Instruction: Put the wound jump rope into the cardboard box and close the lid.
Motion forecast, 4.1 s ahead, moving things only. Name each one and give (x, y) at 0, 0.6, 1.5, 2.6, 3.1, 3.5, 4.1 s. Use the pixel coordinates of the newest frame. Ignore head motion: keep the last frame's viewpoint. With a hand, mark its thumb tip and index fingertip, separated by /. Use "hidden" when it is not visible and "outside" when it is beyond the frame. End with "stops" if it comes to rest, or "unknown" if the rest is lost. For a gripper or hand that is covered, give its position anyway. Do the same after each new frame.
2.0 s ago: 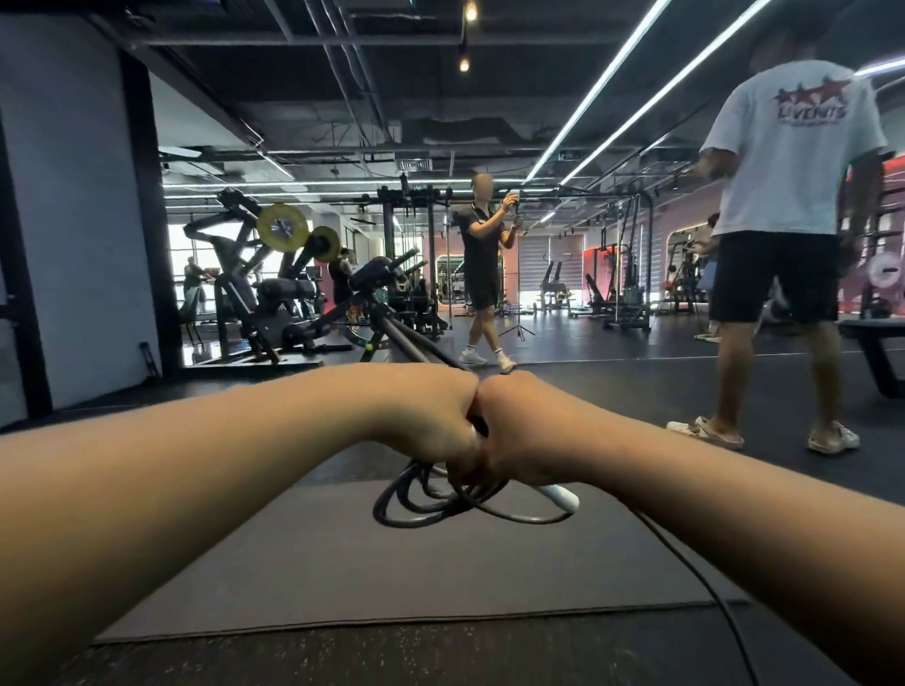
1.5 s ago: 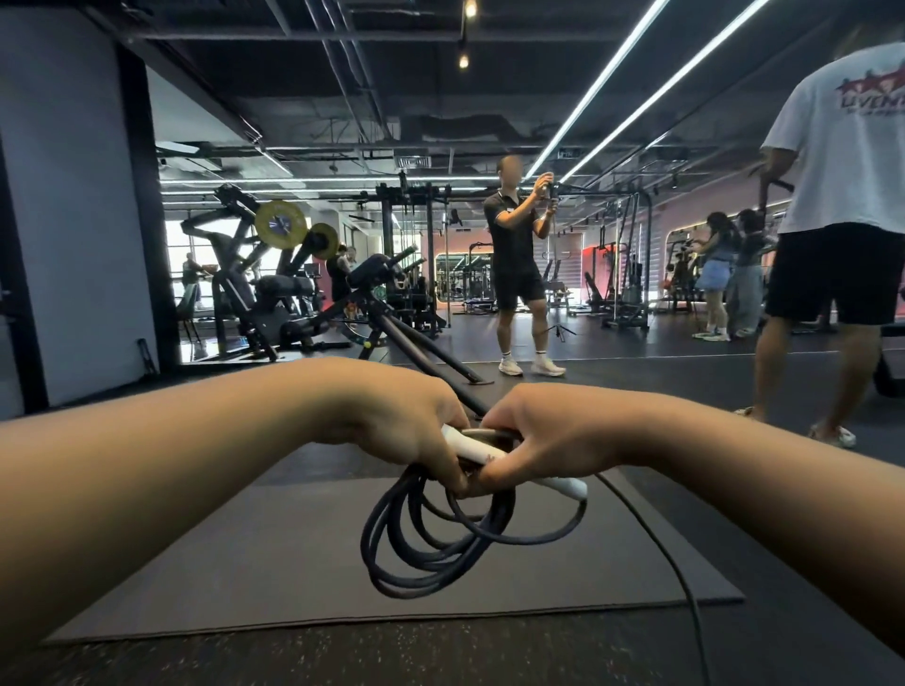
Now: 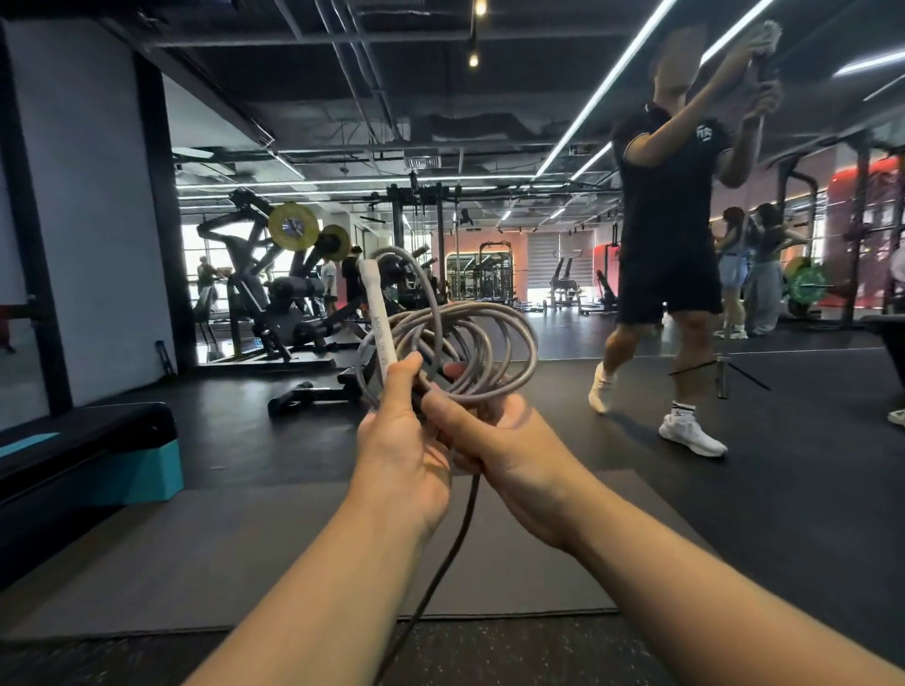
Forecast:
gray jump rope with white handle: (452, 354) (450, 350) (495, 394) (505, 529) (476, 494) (473, 408) (483, 377)
left hand: (430, 349)/(450, 362) (436, 363)/(451, 400) (502, 410)/(382, 377) (539, 480)/(552, 444) (535, 454)/(541, 434) (468, 332)/(462, 350) (443, 332)/(456, 366)
right hand: (425, 398)/(418, 384) (439, 377)/(438, 384) (499, 420)/(503, 440) (515, 423)/(545, 385) (524, 364)/(531, 398) (552, 354)/(577, 397) (491, 376)/(465, 403)

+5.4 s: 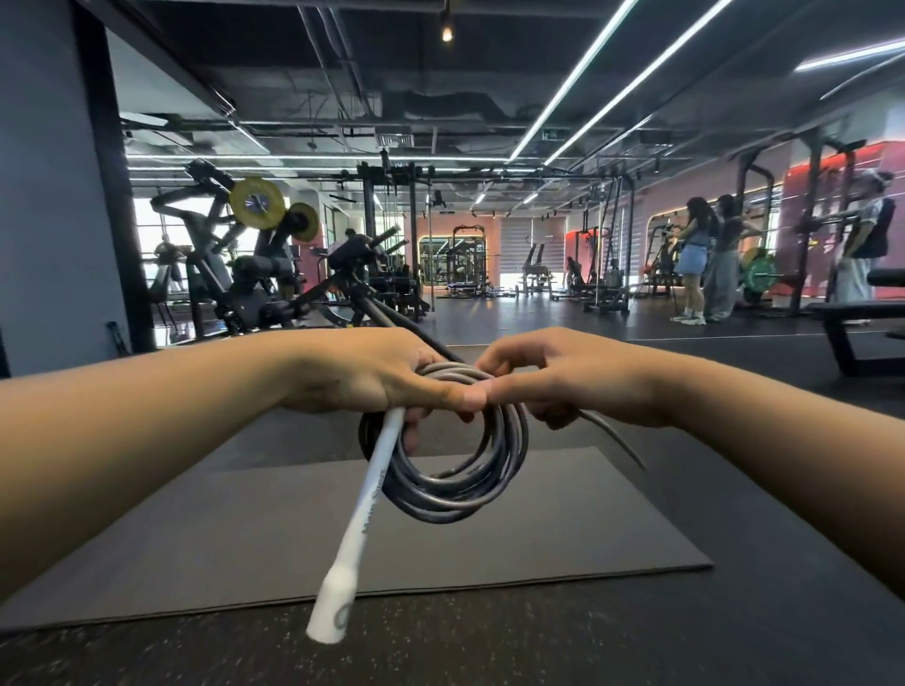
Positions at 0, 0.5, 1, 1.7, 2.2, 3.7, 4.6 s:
gray jump rope with white handle: (445, 446) (453, 345) (414, 344) (293, 490) outside outside outside
left hand: (482, 400)/(457, 421) (420, 289)/(421, 332) (371, 327)/(414, 369) (288, 450)/(293, 462) outside unknown
right hand: (481, 391)/(485, 399) (534, 375)/(504, 377) (431, 369)/(412, 374) (300, 452)/(319, 467) outside outside outside

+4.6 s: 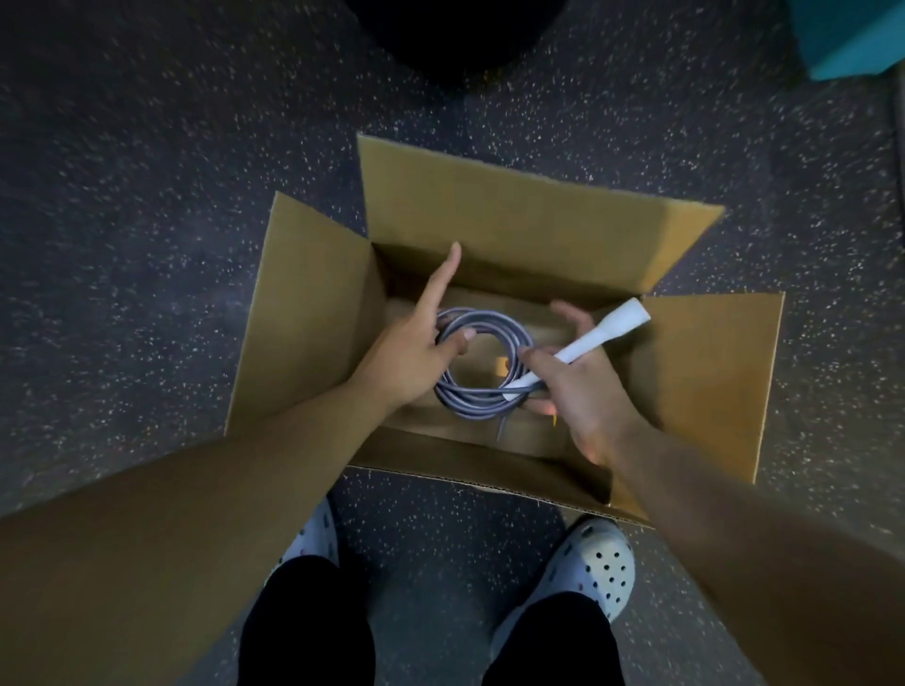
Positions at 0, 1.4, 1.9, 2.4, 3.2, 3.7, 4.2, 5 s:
brown cardboard box: (495, 361) (498, 376) (494, 370) (506, 366) (504, 372) (501, 372) (500, 368) (523, 360)
left hand: (475, 332)/(458, 253) (367, 311)/(339, 242) (373, 368)/(316, 294) (353, 409)/(296, 292) (353, 443)/(340, 300) (446, 422)/(430, 340) (426, 393)/(450, 334) (459, 484)/(539, 358)
right hand: (519, 357)/(540, 316) (576, 324)/(596, 278) (570, 313)/(567, 236) (676, 420)/(790, 342) (610, 443)/(703, 332) (534, 451)/(569, 362) (525, 447)/(543, 368) (594, 273)/(651, 167)

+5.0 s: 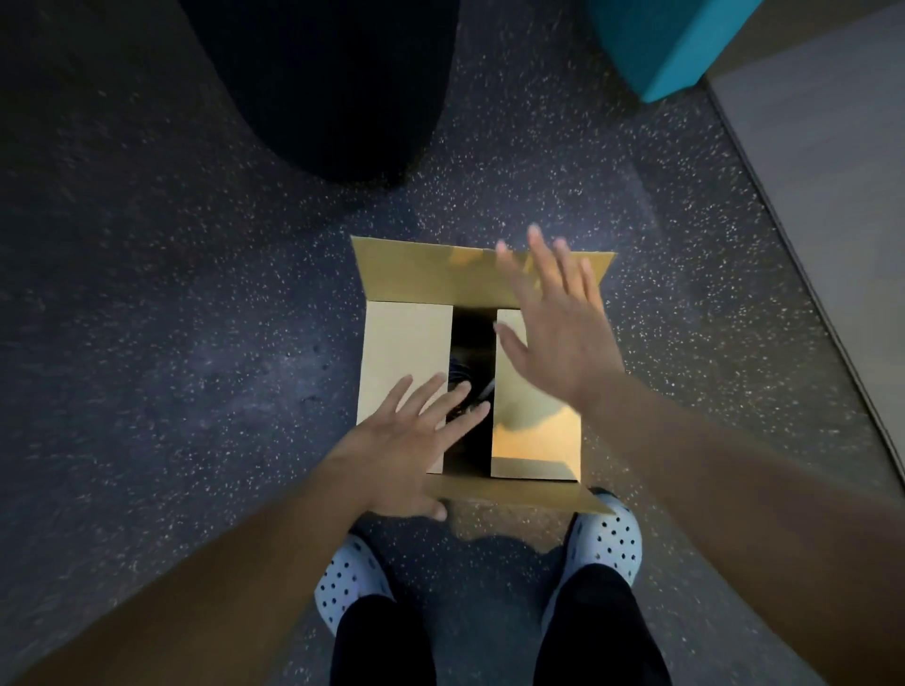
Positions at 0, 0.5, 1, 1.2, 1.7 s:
left hand: (455, 490)/(483, 383) (453, 388)/(461, 333) (446, 391)/(456, 352) (447, 391)/(451, 356) (446, 379)/(452, 360)
right hand: (500, 315)/(512, 239) (499, 409)/(493, 369) (493, 408)/(491, 364) (498, 410)/(493, 374) (485, 374)/(489, 355)

